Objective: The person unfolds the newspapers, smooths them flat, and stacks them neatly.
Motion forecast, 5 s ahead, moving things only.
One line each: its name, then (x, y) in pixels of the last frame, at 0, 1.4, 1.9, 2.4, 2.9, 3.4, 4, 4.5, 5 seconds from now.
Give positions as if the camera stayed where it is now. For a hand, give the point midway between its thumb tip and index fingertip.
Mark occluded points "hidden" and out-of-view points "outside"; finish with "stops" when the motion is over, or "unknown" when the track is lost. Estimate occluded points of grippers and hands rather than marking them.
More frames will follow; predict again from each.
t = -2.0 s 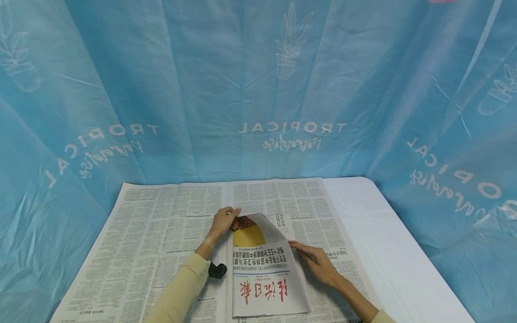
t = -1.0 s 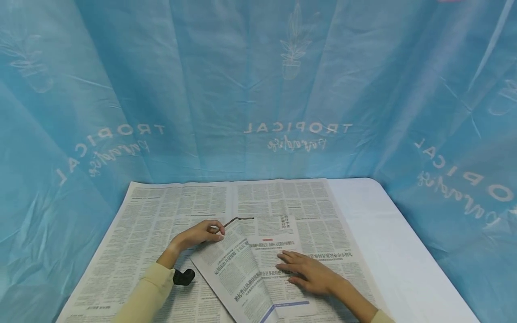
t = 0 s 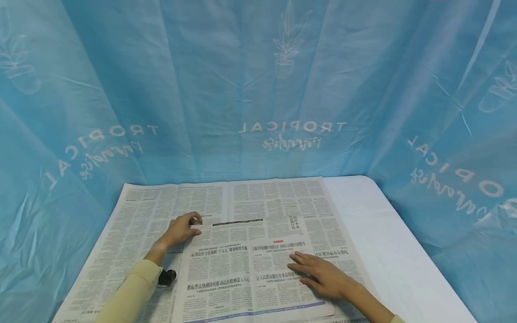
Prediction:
left hand: (203, 227) (196, 239) (195, 242) (194, 242) (197, 243) (198, 243) (194, 242) stops
right hand: (295, 273) (306, 246) unknown

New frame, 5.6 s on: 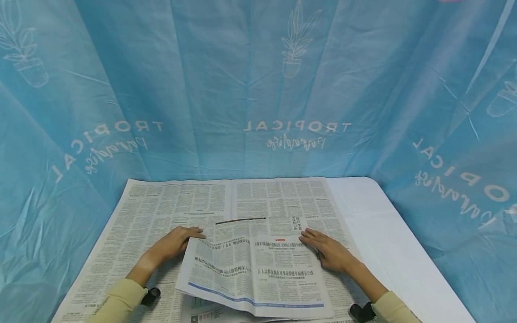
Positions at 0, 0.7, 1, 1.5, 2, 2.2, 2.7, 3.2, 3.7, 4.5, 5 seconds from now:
newspaper with red masthead: (254, 270) (254, 269) (254, 266) (253, 255) (254, 253) (254, 250) (252, 240) stops
left hand: (202, 239) (204, 245) (199, 246) (196, 231) (197, 231) (198, 229) (196, 234) (197, 233) (195, 236) stops
right hand: (308, 244) (304, 245) (306, 247) (316, 233) (313, 231) (311, 229) (308, 224) (306, 223) (305, 228) (311, 241) (317, 259)

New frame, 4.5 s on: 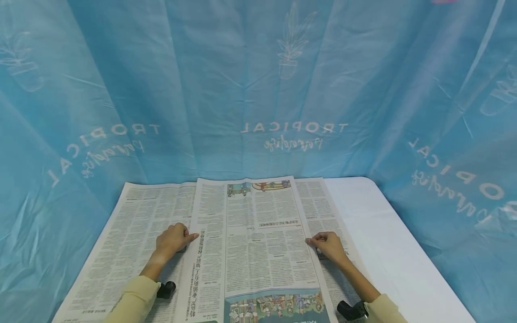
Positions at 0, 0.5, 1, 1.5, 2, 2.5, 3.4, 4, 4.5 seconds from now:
left hand: (193, 240) (192, 239) (197, 237) (263, 225) (298, 227) (302, 237) (298, 230) (270, 213) (223, 213)
right hand: (310, 242) (316, 260) (314, 264) (316, 266) (312, 268) (314, 268) (314, 263) (315, 264) (314, 259)

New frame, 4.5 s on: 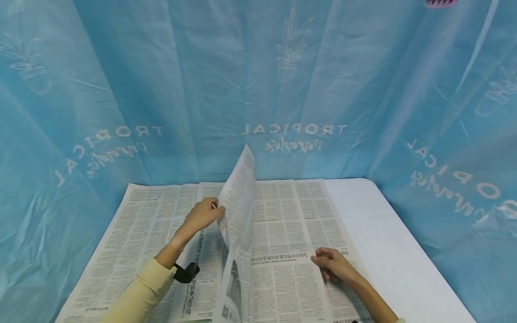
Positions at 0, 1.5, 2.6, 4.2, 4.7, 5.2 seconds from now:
newspaper with red masthead: (246, 247) (247, 249) (237, 248) (228, 252) stops
left hand: (223, 212) (202, 242) (180, 249) unknown
right hand: (313, 259) (307, 243) (324, 242) (343, 238) (342, 238) (348, 238)

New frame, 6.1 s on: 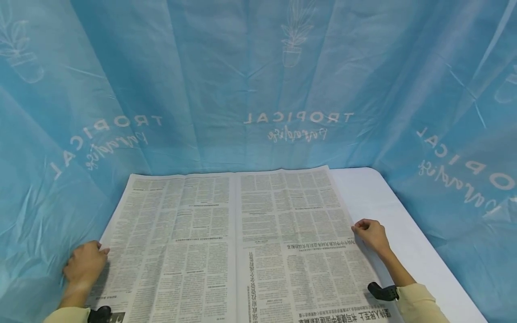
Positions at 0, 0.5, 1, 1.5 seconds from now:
right hand: (357, 230) (357, 231) (358, 231) (351, 222)

